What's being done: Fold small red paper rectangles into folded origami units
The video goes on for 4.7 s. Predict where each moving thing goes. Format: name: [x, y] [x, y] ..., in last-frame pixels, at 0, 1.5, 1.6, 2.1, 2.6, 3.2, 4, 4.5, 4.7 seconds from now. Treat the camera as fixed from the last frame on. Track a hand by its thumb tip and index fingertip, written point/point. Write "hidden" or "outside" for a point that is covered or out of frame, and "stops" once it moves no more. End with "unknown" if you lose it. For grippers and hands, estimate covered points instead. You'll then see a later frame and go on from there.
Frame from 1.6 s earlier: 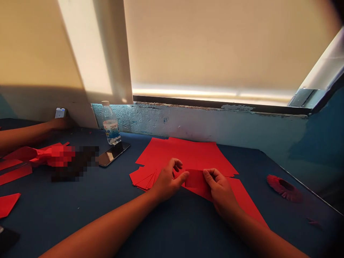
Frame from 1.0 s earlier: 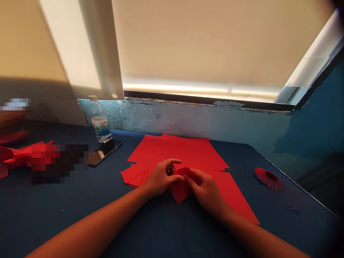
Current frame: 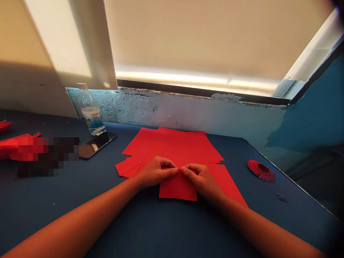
small red paper rectangle: [179, 185] [179, 189] [179, 186] [180, 181] [184, 178] [188, 169] [188, 167] stops
left hand: [178, 171]/[178, 175] [178, 170]/[177, 176] [178, 170]/[178, 175] [180, 169]/[171, 177] [180, 167]/[170, 175] [180, 166]/[177, 171] [178, 163]/[176, 171] [179, 164]/[174, 172] [178, 165]/[171, 173]
right hand: [183, 168]/[181, 177] [182, 170]/[180, 178] [182, 169]/[180, 177] [184, 166]/[182, 164] [184, 165]/[186, 160] [186, 165]/[189, 153] stops

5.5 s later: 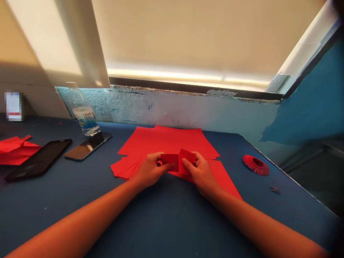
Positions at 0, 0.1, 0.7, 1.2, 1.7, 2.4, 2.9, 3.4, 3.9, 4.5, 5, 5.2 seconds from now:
small red paper rectangle: [187, 161] [184, 162] [178, 166] [176, 165] [170, 156] [150, 165] [158, 157] [158, 150] [178, 160] [176, 154] [187, 149] [187, 152]
small red paper rectangle: [170, 162] [172, 163] [173, 165] [175, 165] [171, 157] [123, 174] hidden hidden hidden hidden hidden hidden
left hand: [175, 164]/[175, 162] [176, 167]/[176, 166] [177, 171]/[176, 169] [176, 167]/[173, 169] [173, 160]/[168, 159] [129, 167]/[118, 159] [157, 172]/[161, 144] [156, 157]/[165, 137] [177, 158]/[167, 135] [174, 156]/[172, 154] [183, 146]/[186, 152] [186, 155]/[183, 159]
right hand: [185, 159]/[184, 155] [182, 161]/[179, 158] [175, 170]/[173, 165] [180, 165]/[174, 164] [183, 162]/[182, 154] [186, 164]/[185, 160] [204, 146]/[205, 149] [194, 153]/[194, 150] [189, 156]/[189, 160] [185, 164]/[180, 159] [193, 152]/[190, 152] [194, 151]/[194, 150]

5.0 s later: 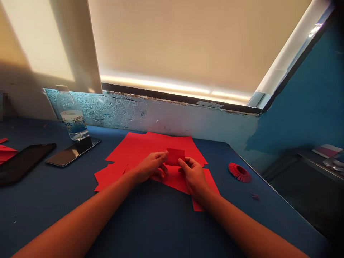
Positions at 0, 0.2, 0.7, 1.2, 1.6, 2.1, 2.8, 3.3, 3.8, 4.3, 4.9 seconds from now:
left hand: [171, 155]/[174, 160] [174, 163]/[171, 167] [171, 159]/[170, 164] [170, 158]/[168, 167] [170, 159]/[168, 167] [170, 159]/[169, 167] [171, 159]/[170, 166] [171, 159]/[169, 168] [171, 159]/[171, 166] [171, 159]/[171, 166] [176, 169]/[174, 172]
right hand: [181, 160]/[178, 160] [181, 160]/[182, 158] [181, 160]/[177, 163] [181, 159]/[177, 164] [181, 160]/[178, 164] [181, 160]/[177, 164] [181, 159]/[177, 163] [182, 159]/[177, 163] [177, 163]/[176, 165] stops

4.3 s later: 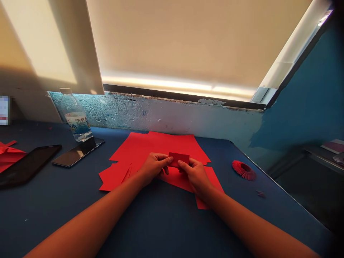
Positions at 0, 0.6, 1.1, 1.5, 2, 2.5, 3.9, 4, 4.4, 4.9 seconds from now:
small red paper rectangle: [179, 160] [177, 161] [177, 161] [178, 160] [175, 159] [174, 157] [173, 168] [172, 170] [172, 172] [173, 168]
left hand: [173, 157]/[174, 164] [179, 167]/[177, 171] [179, 168]/[177, 171] [177, 169]/[176, 172] [178, 167]/[174, 170] [176, 165]/[173, 169] [175, 162]/[176, 163] [175, 163]/[175, 165] [173, 164]/[170, 168] [171, 155]/[171, 159]
right hand: [181, 161]/[178, 164] [179, 163]/[177, 165] [180, 162]/[178, 166] [180, 162]/[178, 164] [177, 165]/[178, 156] [178, 163]/[184, 151] [178, 166]/[176, 163] [177, 166]/[174, 165] [178, 164]/[178, 169] [182, 160]/[182, 166]

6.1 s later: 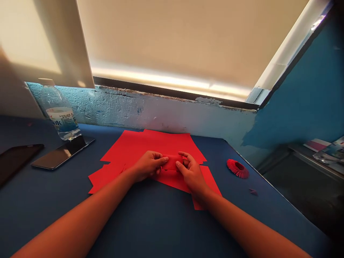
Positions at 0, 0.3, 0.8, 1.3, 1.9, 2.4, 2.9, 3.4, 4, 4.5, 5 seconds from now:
left hand: [170, 157]/[162, 166] [170, 158]/[163, 166] [167, 159]/[167, 151] [172, 160]/[170, 168] [171, 160]/[162, 167] [171, 163]/[167, 166] [171, 165]/[170, 165] [173, 168]/[171, 164] [170, 163]/[162, 159] [171, 166]/[169, 163] [170, 165]/[166, 157]
right hand: [178, 161]/[178, 153] [178, 162]/[177, 153] [175, 171]/[173, 157] [177, 161]/[173, 161] [179, 160]/[177, 166] [179, 159]/[176, 163] [174, 165]/[172, 161] [172, 167]/[173, 158] [177, 163]/[180, 154] [174, 164]/[175, 156] [175, 163]/[177, 154]

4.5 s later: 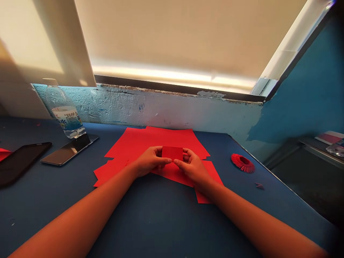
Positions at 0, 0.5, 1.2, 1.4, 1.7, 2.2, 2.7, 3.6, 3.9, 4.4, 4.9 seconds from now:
small red paper rectangle: [173, 154] [173, 153] [177, 151] [174, 151] [171, 158] [170, 153] [174, 155] [174, 158] [178, 157] [171, 159] [174, 161]
left hand: [172, 161]/[171, 158] [172, 160]/[168, 153] [172, 156]/[171, 157] [169, 155]/[166, 158] [166, 159]/[165, 159] [169, 151]/[164, 152] [172, 158]/[169, 159] [170, 153]/[170, 150] [175, 156]/[171, 142] [168, 158]/[171, 150] [171, 153]/[171, 149]
right hand: [176, 159]/[177, 151] [177, 158]/[179, 150] [179, 156]/[182, 149] [177, 158]/[181, 150] [186, 150]/[181, 148] [182, 166]/[178, 146] [175, 161]/[173, 163] [178, 159]/[181, 152] [179, 158]/[181, 152] [176, 160]/[178, 162] [182, 155]/[182, 149]

